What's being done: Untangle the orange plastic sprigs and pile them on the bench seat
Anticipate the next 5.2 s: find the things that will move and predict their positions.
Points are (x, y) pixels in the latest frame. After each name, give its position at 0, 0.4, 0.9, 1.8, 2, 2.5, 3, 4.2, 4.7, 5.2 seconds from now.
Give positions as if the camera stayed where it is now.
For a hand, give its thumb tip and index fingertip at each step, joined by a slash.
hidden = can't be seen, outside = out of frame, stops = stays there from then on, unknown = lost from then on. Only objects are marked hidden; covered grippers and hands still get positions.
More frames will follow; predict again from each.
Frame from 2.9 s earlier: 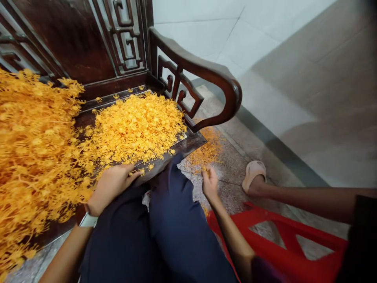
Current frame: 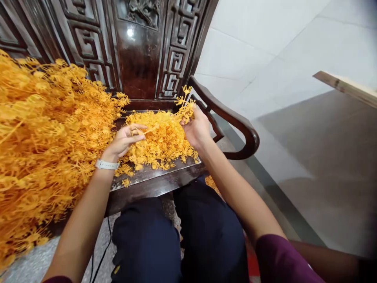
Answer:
orange plastic sprig: (185, 108) (182, 106) (186, 112) (185, 108) (179, 103) (187, 123) (206, 124) (164, 119) (167, 136) (177, 156)
left hand: (146, 137)/(146, 127) (146, 110)/(140, 98) (169, 121)/(157, 85) (180, 104)/(166, 88) (181, 100)/(165, 85) (179, 129)/(188, 119) (178, 135)/(178, 137) (144, 122)/(153, 125) (150, 136)/(158, 141) (165, 145)/(165, 157)
right hand: (193, 100)/(189, 110) (203, 100)/(197, 103) (192, 112)/(191, 115) (195, 114)/(205, 118) (189, 122)/(201, 119) (199, 112)/(192, 116) (245, 111)/(233, 124) (181, 118)/(176, 120) (167, 124)/(166, 135) (184, 120)/(179, 146)

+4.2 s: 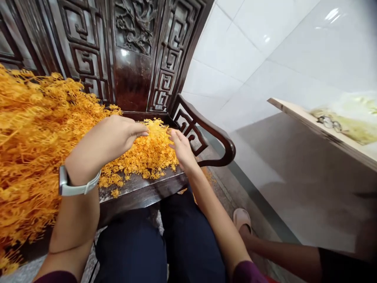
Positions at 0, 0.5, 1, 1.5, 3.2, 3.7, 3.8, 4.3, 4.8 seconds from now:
orange plastic sprig: (156, 130) (158, 146) (167, 163) (171, 165) (173, 138) (174, 141) (173, 140) (172, 148) (172, 162)
left hand: (139, 133)/(146, 136) (142, 146)/(150, 150) (157, 153)/(157, 164) (170, 153)/(157, 158) (173, 144)/(170, 146) (175, 144)/(163, 148) (176, 142)/(164, 150) (181, 138)/(167, 150) (184, 130)/(173, 144)
right hand: (170, 131)/(166, 132) (159, 135)/(157, 145) (173, 132)/(169, 155) (172, 135)/(171, 154) (175, 140)/(176, 136) (175, 140)/(180, 134) (176, 140)/(177, 132) (172, 145)/(168, 150) (181, 146)/(180, 151)

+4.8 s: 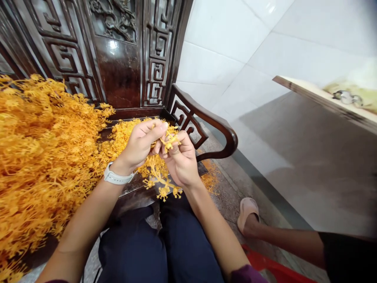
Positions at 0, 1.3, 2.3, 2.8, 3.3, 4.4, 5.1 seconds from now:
orange plastic sprig: (163, 161) (154, 165) (160, 160) (167, 145) (148, 157) (155, 183) (176, 158)
left hand: (172, 123)/(163, 140) (149, 103)/(148, 123) (166, 119)/(170, 120) (178, 140)/(174, 135) (156, 120)/(155, 112) (165, 134)/(160, 139) (185, 150)/(178, 142)
right hand: (171, 142)/(172, 148) (179, 144)/(174, 144) (173, 133)/(166, 130) (183, 132)/(181, 138) (187, 135)/(189, 139) (170, 142)/(165, 145) (183, 143)/(183, 145)

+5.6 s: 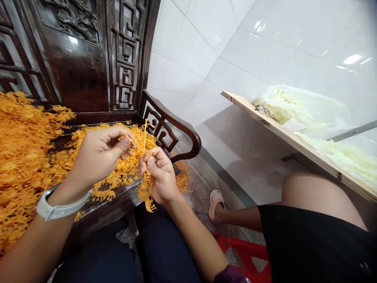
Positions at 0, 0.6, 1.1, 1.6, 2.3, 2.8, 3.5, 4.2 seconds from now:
orange plastic sprig: (144, 164) (147, 169) (144, 169) (147, 166) (154, 166) (153, 164) (148, 163) (139, 178)
left hand: (137, 142)/(136, 147) (88, 124)/(90, 111) (145, 167)/(142, 157) (141, 162)/(151, 152) (146, 153)/(151, 148) (153, 162)/(152, 157) (153, 155)/(151, 154) (153, 156)/(143, 158)
right hand: (146, 157)/(148, 159) (150, 153)/(151, 155) (151, 155)/(154, 157) (146, 159)/(154, 151) (163, 153)/(163, 150) (163, 153)/(161, 150) (146, 163)/(144, 164) (145, 167)/(144, 175)

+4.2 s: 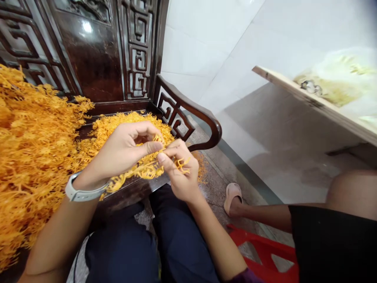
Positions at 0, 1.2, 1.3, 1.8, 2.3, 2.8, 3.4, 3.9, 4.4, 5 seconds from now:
orange plastic sprig: (153, 165) (145, 186) (148, 178) (165, 169) (158, 169) (156, 160) (154, 171) (161, 170) (158, 178) (156, 176)
small orange plastic floret: hidden (50, 81) (88, 88) hidden hidden hidden hidden hidden hidden hidden
left hand: (167, 143)/(157, 145) (126, 91)/(122, 85) (131, 96)/(127, 87) (125, 118)/(127, 117) (164, 154)/(164, 149) (151, 141)/(143, 139) (169, 158)/(157, 149) (172, 160)/(169, 153) (172, 162)/(164, 155) (176, 150)/(168, 147)
right hand: (159, 155)/(158, 163) (156, 174)/(157, 182) (162, 164)/(162, 173) (165, 155)/(167, 158) (167, 154)/(169, 159) (159, 160)/(162, 162) (155, 165)/(166, 159) (155, 166)/(162, 154) (157, 171)/(161, 176) (159, 163)/(162, 174)

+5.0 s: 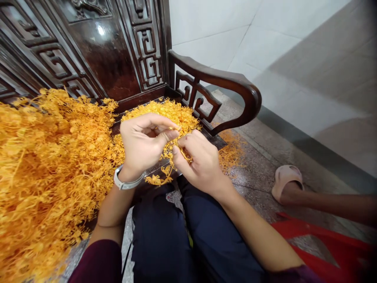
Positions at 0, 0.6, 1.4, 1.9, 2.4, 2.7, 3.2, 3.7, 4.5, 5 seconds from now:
orange plastic sprig: (171, 161) (164, 169) (167, 159) (168, 160) (168, 158) (169, 157) (168, 148) (174, 157) (181, 157) (177, 159)
left hand: (190, 132)/(179, 130) (147, 100)/(149, 96) (143, 99)/(148, 92) (148, 106)/(149, 107) (145, 109)/(142, 105) (157, 111)/(167, 118) (169, 114)/(171, 104) (193, 136)/(187, 126) (184, 123)/(183, 124) (191, 135)/(180, 127)
right hand: (174, 149)/(178, 158) (169, 161)/(170, 165) (172, 154)/(167, 151) (173, 153)/(168, 150) (174, 152)/(169, 148) (175, 149)/(170, 146) (183, 140)/(183, 141) (181, 142)/(186, 149) (187, 136)/(187, 136) (186, 139)/(185, 141)

